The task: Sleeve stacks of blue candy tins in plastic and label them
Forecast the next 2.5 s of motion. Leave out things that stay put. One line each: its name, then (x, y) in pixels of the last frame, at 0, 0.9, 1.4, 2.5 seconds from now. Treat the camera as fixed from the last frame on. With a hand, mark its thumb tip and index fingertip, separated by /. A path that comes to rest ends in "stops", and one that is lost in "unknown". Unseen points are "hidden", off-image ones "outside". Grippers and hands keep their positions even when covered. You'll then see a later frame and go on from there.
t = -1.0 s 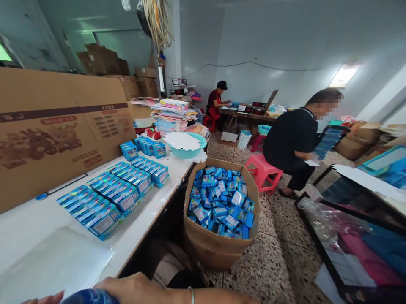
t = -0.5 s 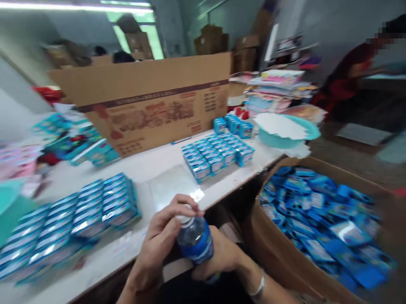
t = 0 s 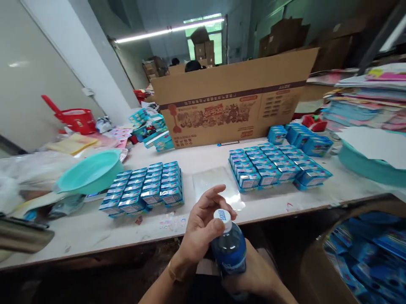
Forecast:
blue-labelled water bottle: (229, 248) (216, 244) (218, 247) (224, 246)
left hand: (223, 226)/(225, 188) (205, 218)/(212, 210) (203, 221)/(211, 215) (210, 218)/(201, 180)
right hand: (223, 290)/(215, 254) (215, 285)/(209, 251) (218, 295)/(208, 256) (220, 289)/(207, 247)

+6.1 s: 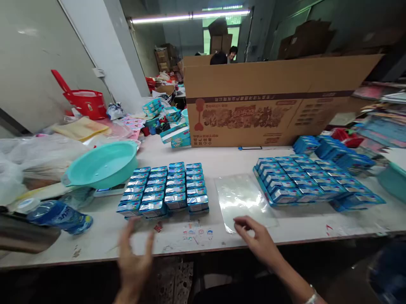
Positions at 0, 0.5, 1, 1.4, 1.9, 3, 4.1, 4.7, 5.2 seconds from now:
clear plastic sleeve: (243, 200) (243, 200) (240, 204) (262, 207) (271, 220) outside outside outside outside
left hand: (148, 232)/(134, 217) (231, 213)/(227, 201) (231, 177)/(231, 174) (244, 185)/(247, 174) (245, 201)/(230, 201) (106, 252)/(109, 262) (198, 287)/(189, 240) outside/(211, 286) (207, 267)/(206, 254)
right hand: (235, 226)/(231, 224) (240, 185)/(236, 186) (242, 183)/(238, 179) (257, 185)/(260, 183) (303, 243)/(261, 204) (209, 226)/(207, 217) (229, 258)/(227, 235) (250, 290)/(244, 273) (237, 227)/(239, 231)

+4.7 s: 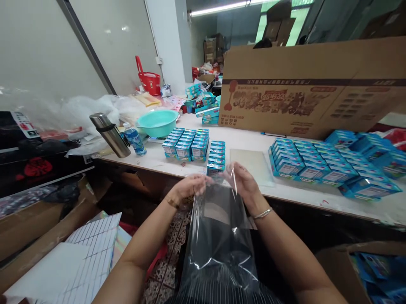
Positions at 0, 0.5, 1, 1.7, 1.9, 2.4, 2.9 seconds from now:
clear plastic sleeve: (219, 232) (230, 215) (224, 195) (216, 225) (222, 221) stops
left hand: (205, 178)/(210, 181) (211, 170)/(211, 172) (209, 163)/(206, 169) (209, 180)/(205, 187) (207, 177)/(205, 182) (206, 175)/(203, 173) (208, 174)/(207, 170)
right hand: (231, 168)/(232, 174) (234, 151)/(237, 162) unknown

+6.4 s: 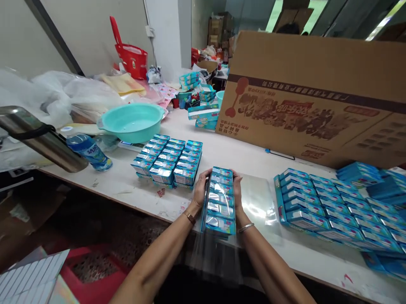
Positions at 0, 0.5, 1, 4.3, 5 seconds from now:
clear plastic sleeve: (219, 221) (215, 233) (218, 226) outside hidden
stack of blue candy tins: (220, 201) (216, 219) (217, 218) outside hidden
right hand: (241, 178)/(229, 173) (240, 171)/(227, 185) (242, 172)/(227, 182) unknown

